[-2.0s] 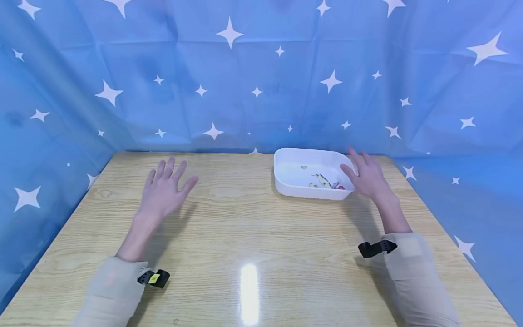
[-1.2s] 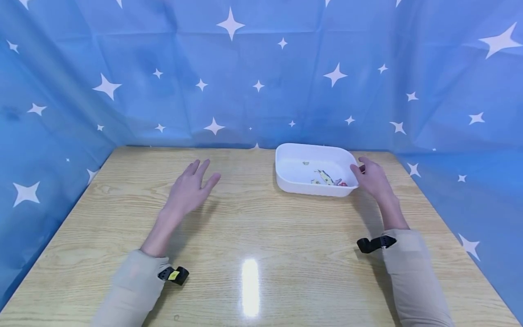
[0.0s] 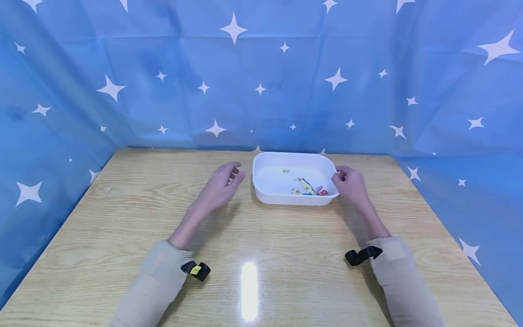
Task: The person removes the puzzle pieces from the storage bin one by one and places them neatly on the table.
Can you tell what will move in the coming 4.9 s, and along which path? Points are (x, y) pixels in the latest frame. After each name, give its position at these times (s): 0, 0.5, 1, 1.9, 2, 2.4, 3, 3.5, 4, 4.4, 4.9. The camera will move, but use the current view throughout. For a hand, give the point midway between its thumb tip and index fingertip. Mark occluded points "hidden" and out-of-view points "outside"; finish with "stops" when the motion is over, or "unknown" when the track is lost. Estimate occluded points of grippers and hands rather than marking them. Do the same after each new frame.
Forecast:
white plastic storage bin: (295, 178) (288, 178) (283, 179) stops
yellow-green puzzle piece: (296, 192) (296, 192) (296, 192) (296, 192) (296, 192) (284, 188) (286, 171) (271, 161) (245, 149) (229, 156) (228, 166)
left hand: (249, 168) (264, 172) (282, 175) (290, 191) (289, 191) (291, 191) (291, 173) (275, 161) (248, 151) (232, 157) (230, 166)
right hand: (342, 172) (335, 173) (331, 174) stops

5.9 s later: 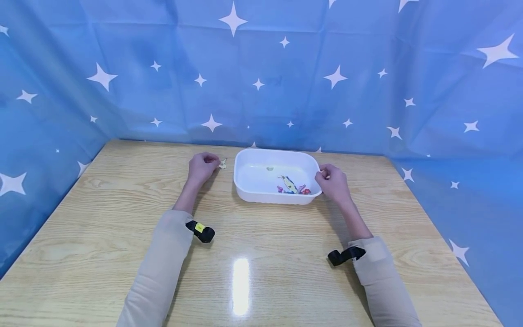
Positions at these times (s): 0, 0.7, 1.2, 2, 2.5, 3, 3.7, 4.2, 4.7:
left hand: (225, 159) (246, 149) (271, 167) (285, 193) (289, 187) (285, 193) (284, 190) (283, 188) (282, 186)

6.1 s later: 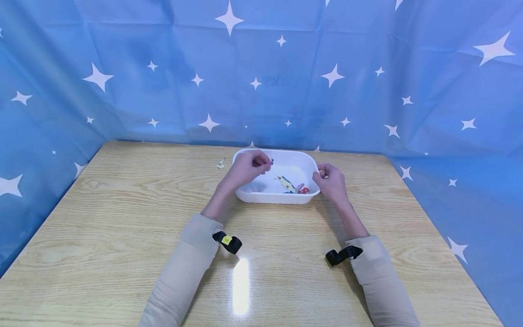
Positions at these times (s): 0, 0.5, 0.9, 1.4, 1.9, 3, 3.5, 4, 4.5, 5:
purple puzzle piece: (272, 162) (252, 148) (230, 145) (212, 155) (212, 161) hidden (210, 163) stops
left hand: (276, 166) (258, 150) (236, 149) (218, 158) (216, 162) (228, 147) (260, 158) (283, 179) (292, 190) (290, 194)

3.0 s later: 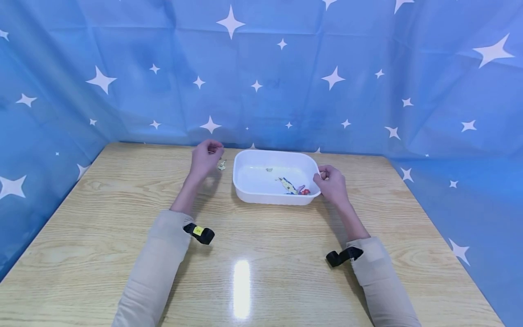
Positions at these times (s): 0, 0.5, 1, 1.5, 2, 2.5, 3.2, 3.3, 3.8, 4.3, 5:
pale cream puzzle piece: hidden hidden hidden hidden hidden hidden (279, 178) (279, 177) (276, 171) (270, 164) (240, 156)
left hand: (229, 148) (261, 160) (283, 180) (293, 191) (291, 195) (288, 186) (287, 174) (287, 174) (283, 169) (275, 164) (244, 154)

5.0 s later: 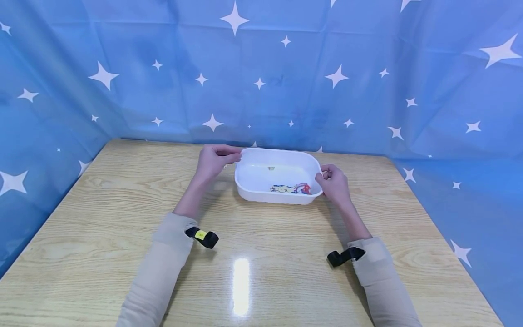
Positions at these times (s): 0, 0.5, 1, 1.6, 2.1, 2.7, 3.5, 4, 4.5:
pale cream puzzle piece: (243, 154) (216, 157) (208, 163) stops
left hand: (246, 153) (219, 156) (211, 160) (210, 160) (213, 155) (242, 155) (280, 174) (293, 185) (295, 193)

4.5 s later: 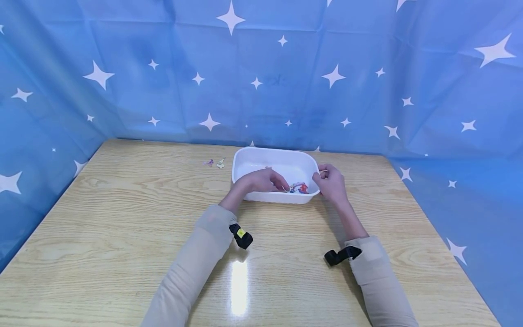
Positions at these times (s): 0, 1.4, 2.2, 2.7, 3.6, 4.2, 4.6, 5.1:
pale orange puzzle piece: hidden hidden hidden hidden (282, 181) (277, 167) (260, 159) (233, 151)
left hand: (292, 193) (281, 188) (281, 192) (283, 192) (289, 180) (283, 167) (264, 157) (237, 150)

